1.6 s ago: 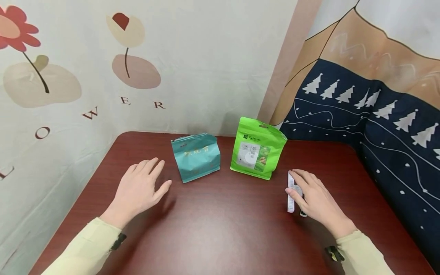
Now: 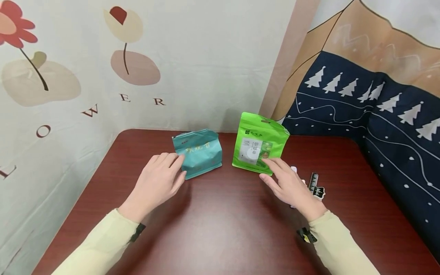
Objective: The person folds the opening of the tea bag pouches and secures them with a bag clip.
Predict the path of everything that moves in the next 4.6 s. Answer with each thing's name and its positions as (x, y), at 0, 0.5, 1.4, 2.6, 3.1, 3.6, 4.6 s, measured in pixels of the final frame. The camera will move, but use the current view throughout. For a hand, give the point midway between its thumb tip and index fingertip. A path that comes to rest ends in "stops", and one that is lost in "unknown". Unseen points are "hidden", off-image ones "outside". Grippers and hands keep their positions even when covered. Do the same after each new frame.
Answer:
left hand: (176, 163) (180, 157) (189, 145) (196, 134) stops
right hand: (255, 168) (246, 165) (228, 157) (213, 148) (210, 143) stops

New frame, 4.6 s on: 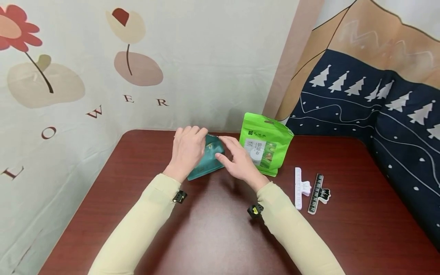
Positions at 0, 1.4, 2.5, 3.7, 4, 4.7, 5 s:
left hand: (198, 134) (201, 139) (204, 142) (202, 143) (199, 143) stops

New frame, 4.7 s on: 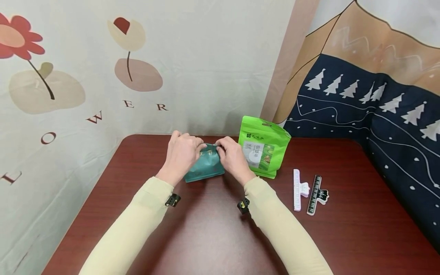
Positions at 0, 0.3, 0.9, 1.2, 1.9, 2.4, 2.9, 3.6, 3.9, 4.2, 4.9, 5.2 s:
right hand: (210, 146) (210, 146) (211, 148) (211, 150) (213, 149) (220, 154) (232, 161) (248, 166) (257, 169) (263, 171) (276, 173) (282, 175)

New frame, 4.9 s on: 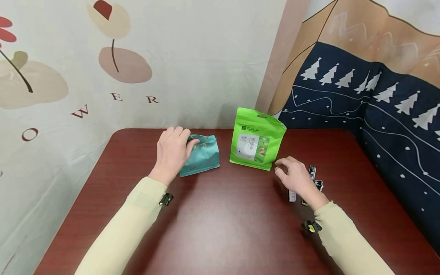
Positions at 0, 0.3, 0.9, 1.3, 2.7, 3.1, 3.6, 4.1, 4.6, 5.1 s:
white bag clip: (293, 183) (293, 183) (293, 183) (293, 183) (291, 184) (291, 186) (290, 189) (283, 186) (277, 180) (272, 176)
right hand: (272, 166) (278, 168) (290, 173) (295, 176) (296, 182) (295, 183) (293, 185) (287, 184) (281, 180) (276, 176)

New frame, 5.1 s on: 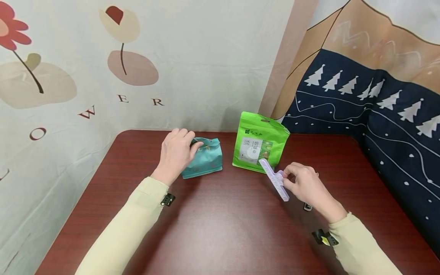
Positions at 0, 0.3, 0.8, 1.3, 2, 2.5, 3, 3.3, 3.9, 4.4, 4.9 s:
white bag clip: (275, 180) (272, 177) (267, 174) (261, 171) (251, 167) (247, 163) (243, 159) (241, 157) (239, 154) stops
right hand: (279, 180) (275, 178) (270, 175) (263, 173) (253, 168) (247, 163) (242, 160) (238, 158) (237, 155) stops

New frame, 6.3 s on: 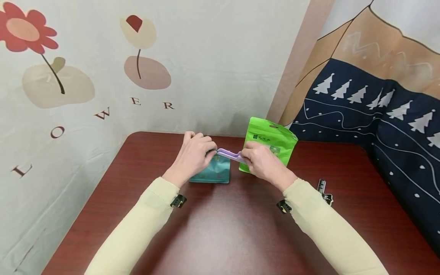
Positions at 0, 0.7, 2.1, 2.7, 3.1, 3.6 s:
white bag clip: (239, 157) (238, 158) (232, 157) (232, 156) (228, 155) (228, 155)
left hand: (209, 151) (204, 150) (202, 148) stops
right hand: (236, 160) (236, 160) (231, 160) (231, 160) (229, 158) (227, 156)

